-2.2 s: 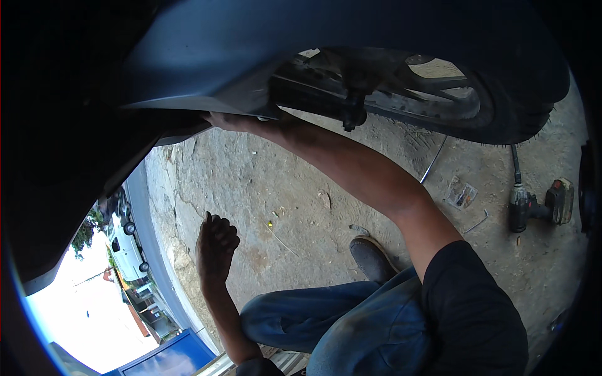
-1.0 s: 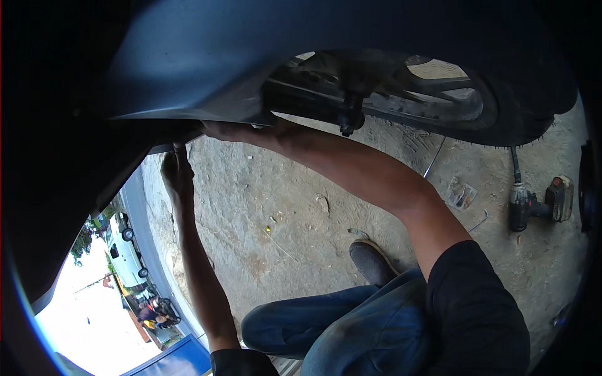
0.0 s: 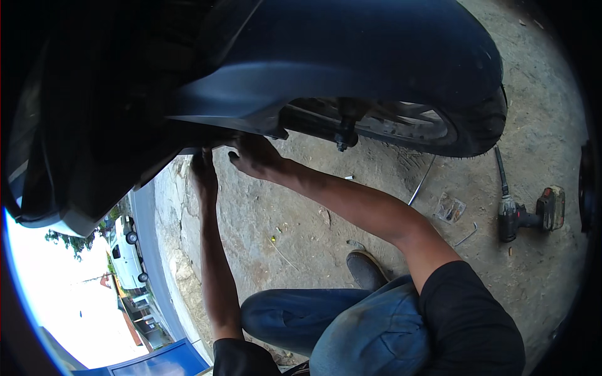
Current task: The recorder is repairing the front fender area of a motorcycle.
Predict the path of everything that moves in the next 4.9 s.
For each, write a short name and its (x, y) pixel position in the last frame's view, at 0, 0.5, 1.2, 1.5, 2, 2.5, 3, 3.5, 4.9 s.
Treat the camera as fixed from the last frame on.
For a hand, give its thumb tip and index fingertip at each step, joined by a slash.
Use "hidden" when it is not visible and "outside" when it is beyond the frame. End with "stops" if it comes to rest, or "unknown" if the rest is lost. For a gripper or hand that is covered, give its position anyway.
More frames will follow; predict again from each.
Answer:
small black push clip: hidden hidden hidden hidden hidden hidden (267, 175) (270, 184) (247, 190)
left hand: (206, 145)/(209, 157) (250, 185)/(265, 179) (244, 169)/(280, 160) (249, 173)/(280, 163) (247, 175)/(281, 169) (248, 176)/(284, 166) (260, 181)/(259, 205) (274, 189)/(267, 210) (255, 198)/(258, 189)
right hand: (232, 159)/(216, 148) (263, 193)/(252, 175) (280, 181)/(277, 171) (273, 186)/(273, 177) (276, 178)/(274, 169) (279, 198)/(276, 191) (289, 162)/(274, 164) (279, 172)/(272, 177) (255, 192)/(250, 197)

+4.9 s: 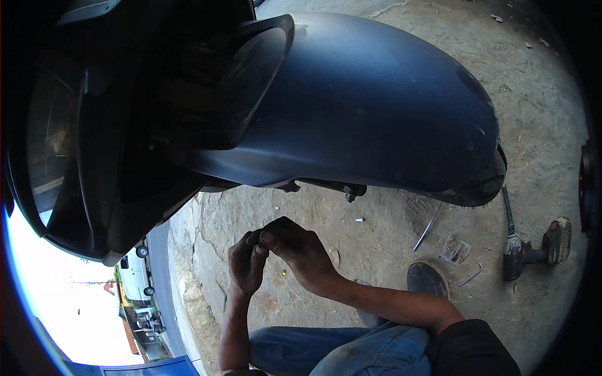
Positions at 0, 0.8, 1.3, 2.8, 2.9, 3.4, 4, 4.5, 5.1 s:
small black push clip: (258, 236) (245, 239) (223, 230) hidden hidden hidden hidden hidden hidden
left hand: (265, 243)/(268, 233) (249, 243)/(239, 253) (226, 236)/(226, 230) (220, 247)/(201, 232) (212, 243)/(201, 227) (213, 231)/(208, 218) (194, 232)/(202, 219) (191, 232)/(199, 214) (222, 205)/(230, 181)
right hand: (264, 239)/(260, 242) (246, 232)/(245, 228) (239, 235)/(236, 231) (136, 212)/(138, 192) (140, 211)/(137, 190) (136, 206)/(139, 188) (136, 209)/(136, 197) (149, 204)/(154, 200) (153, 192)/(158, 185)

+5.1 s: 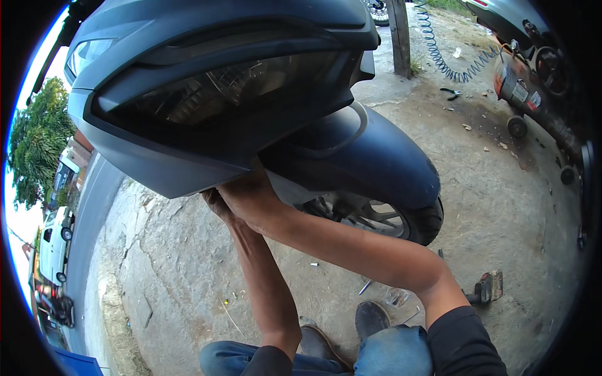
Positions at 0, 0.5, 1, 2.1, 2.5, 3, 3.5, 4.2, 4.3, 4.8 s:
motorcycle front wheel with blue fender: (357, 179) (357, 179) (357, 179) (357, 179) (357, 179) (357, 179) (357, 179) (357, 179) (361, 185) (344, 197)
left hand: (232, 207)/(242, 191) (276, 218)/(286, 205) (256, 257)/(270, 248) (245, 251)/(260, 241) (250, 266)/(268, 258) (249, 270)/(268, 261) (258, 260)/(273, 259) (212, 167)/(212, 183) (227, 175)/(233, 198) (253, 270)/(258, 277)
right hand: (206, 162)/(204, 160) (200, 173)/(200, 170) (206, 159)/(206, 175) (194, 174)/(196, 171) (194, 169)/(194, 164) (194, 166)/(194, 165) (193, 181)/(191, 171) (444, 218)/(440, 198) (464, 211)/(459, 193) (443, 205)/(428, 202)

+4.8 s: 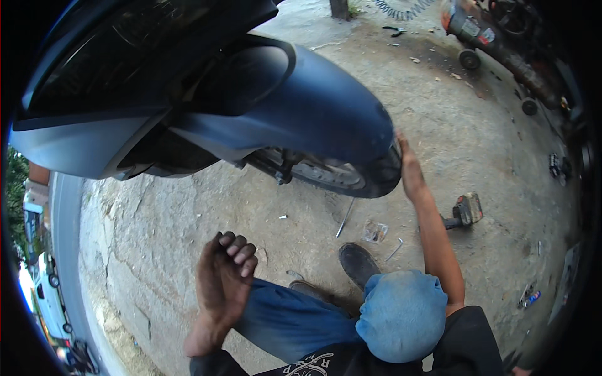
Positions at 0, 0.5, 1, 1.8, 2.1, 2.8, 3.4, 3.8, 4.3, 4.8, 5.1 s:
motorcycle front wheel with blue fender: (296, 136) (272, 182) (273, 174) (273, 144) stops
handful of small black clips and screws: hidden hidden hidden (310, 71) (304, 79) (305, 88) (308, 88) (309, 91) (311, 96) hidden hidden
small black push clip: hidden hidden hidden hidden hidden hidden hidden (310, 90) (320, 57) hidden hidden
left hand: (217, 236)/(225, 242) (185, 255)/(194, 256) (270, 248)/(282, 264) (289, 70)/(300, 48) (279, 76)/(289, 53) (276, 91)/(289, 59) (281, 88)/(298, 61) (288, 90)/(300, 66) (288, 92)/(299, 81) (220, 25)/(233, 29) (207, 16)/(201, 26)
right hand: (405, 128)/(387, 129) (342, 232)/(336, 209) (355, 252)/(327, 233) (340, 76)/(327, 56) (324, 81)/(314, 70) (324, 89)/(316, 74) (320, 95)/(315, 81) (319, 95)/(316, 84) (329, 56)/(318, 55) (261, 11)/(251, 16) (245, 8)/(235, 9)

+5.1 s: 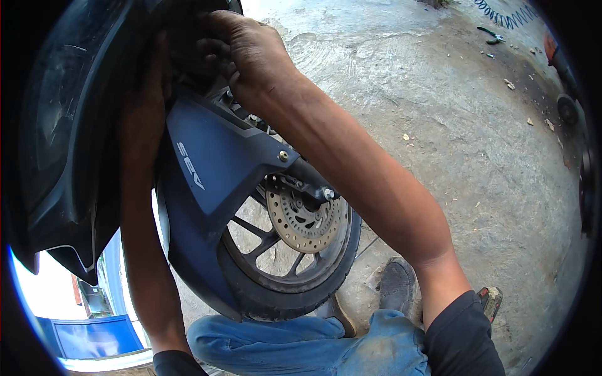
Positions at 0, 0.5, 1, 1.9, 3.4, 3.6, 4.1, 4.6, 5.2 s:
left hand: (162, 46)/(171, 50) (154, 21)/(186, 3) (163, 14)/(165, 11) (160, 23)/(164, 27) (169, 21)/(176, 40) (171, 23)/(179, 44) (156, 25)/(165, 29) (258, 32)/(277, 60) (251, 51)/(296, 77)
right hand: (213, 17)/(209, 17) (231, 19)/(228, 18) outside/(207, 4) outside/(202, 5) (210, 2)/(216, 16) (199, 6)/(212, 23) (262, 83)/(276, 111) (329, 138)/(348, 126) (303, 134)/(300, 92)

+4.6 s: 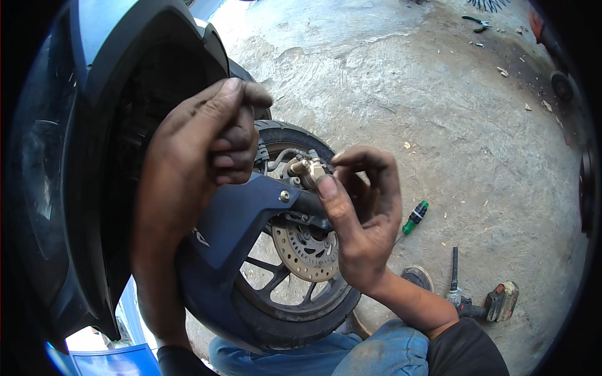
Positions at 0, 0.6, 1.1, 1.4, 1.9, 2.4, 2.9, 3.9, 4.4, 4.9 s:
small black push clip: hidden hidden hidden hidden hidden hidden hidden hidden (260, 150) (287, 130)
left hand: (221, 78)/(250, 104) (222, 95)/(275, 115) (235, 98)/(277, 117) (231, 97)/(271, 116) (232, 95)/(279, 121) (239, 97)/(282, 122) (259, 109)/(287, 131) (238, 92)/(282, 123) (240, 93)/(280, 129) (255, 109)/(285, 134)
right hand: (319, 183)/(337, 165) (290, 182)/(279, 139) (297, 169)/(286, 147) (290, 150)/(279, 128) (303, 124)/(297, 104) (306, 137)/(297, 119) (301, 137)/(296, 119) (290, 139)/(286, 120) (277, 150)/(283, 135) (294, 142)/(293, 123)

